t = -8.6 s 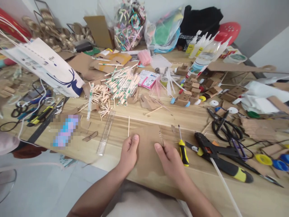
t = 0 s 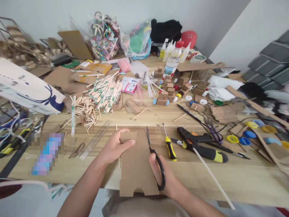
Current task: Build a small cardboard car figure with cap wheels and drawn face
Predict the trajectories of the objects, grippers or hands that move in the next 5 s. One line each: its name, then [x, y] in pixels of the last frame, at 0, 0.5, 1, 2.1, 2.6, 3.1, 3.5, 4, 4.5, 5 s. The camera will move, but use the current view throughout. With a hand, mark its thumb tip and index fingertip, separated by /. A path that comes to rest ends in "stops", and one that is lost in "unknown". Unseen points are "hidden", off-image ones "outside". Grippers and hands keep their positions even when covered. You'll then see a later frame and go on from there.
brown cardboard piece: [136, 163] [132, 146] [127, 134] [123, 129] [122, 129] [125, 129] [128, 135] [131, 136] [137, 131] [141, 143]
large black scissors: [154, 157] [162, 146] [162, 143] [156, 162] [156, 160] [162, 142] [165, 134] [162, 136] [166, 136] [151, 148]
left hand: [137, 142]/[131, 140] [127, 130]/[119, 132] [128, 133]/[124, 130] [131, 134]/[128, 133] [132, 134]/[128, 132] [135, 134]/[129, 132] [139, 140]/[133, 136] [139, 142]/[134, 136] [133, 136]/[139, 135] [134, 137]/[135, 128]
right hand: [149, 153]/[141, 166] [156, 142]/[151, 155] [143, 145]/[148, 150] [145, 161]/[156, 170] [145, 160]/[155, 172] [151, 142]/[149, 149] [144, 139]/[147, 141] [142, 139]/[151, 149] [147, 136]/[153, 141] [144, 148]/[143, 155]

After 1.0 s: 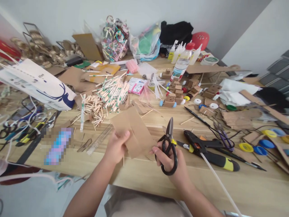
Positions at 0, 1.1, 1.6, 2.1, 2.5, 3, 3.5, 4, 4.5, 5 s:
brown cardboard piece: [133, 133] [129, 128] [128, 128] [131, 128] [134, 134] [137, 135] [143, 131] [146, 142] [142, 145] [143, 146]
large black scissors: [168, 145] [161, 163] [161, 161] [168, 143] [171, 135] [168, 137] [172, 137] [156, 149] [169, 157] [168, 160]
left hand: [134, 131]/[129, 129] [137, 133]/[133, 132] [137, 133]/[133, 131] [141, 134]/[134, 131] [145, 139]/[138, 135] [145, 141]/[139, 135] [140, 135]/[145, 135] [140, 136]/[141, 127] [141, 138]/[137, 136] [147, 143]/[140, 140]
right hand: [149, 144]/[153, 151] [150, 161]/[160, 171] [149, 159]/[159, 172] [157, 142]/[155, 149] [150, 138]/[152, 141] [148, 139]/[156, 149] [153, 136]/[159, 142] [150, 148]/[147, 155] [166, 154]/[166, 171] [159, 156]/[169, 172]

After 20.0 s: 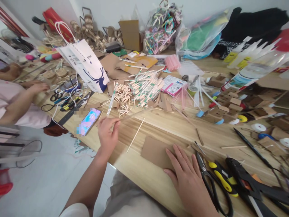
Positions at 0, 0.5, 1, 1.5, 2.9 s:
clear plastic ruler: [129, 118] [165, 166] [176, 154] [165, 153] [168, 160]
left hand: [119, 120]/[121, 122] [154, 156]/[159, 159] [152, 172]/[156, 157] [151, 180]/[155, 163] [157, 156]/[152, 161]
right hand: [166, 165]/[163, 149] [171, 173]/[162, 165] [186, 162]/[181, 153] [174, 160]/[170, 151] [185, 165]/[177, 158]

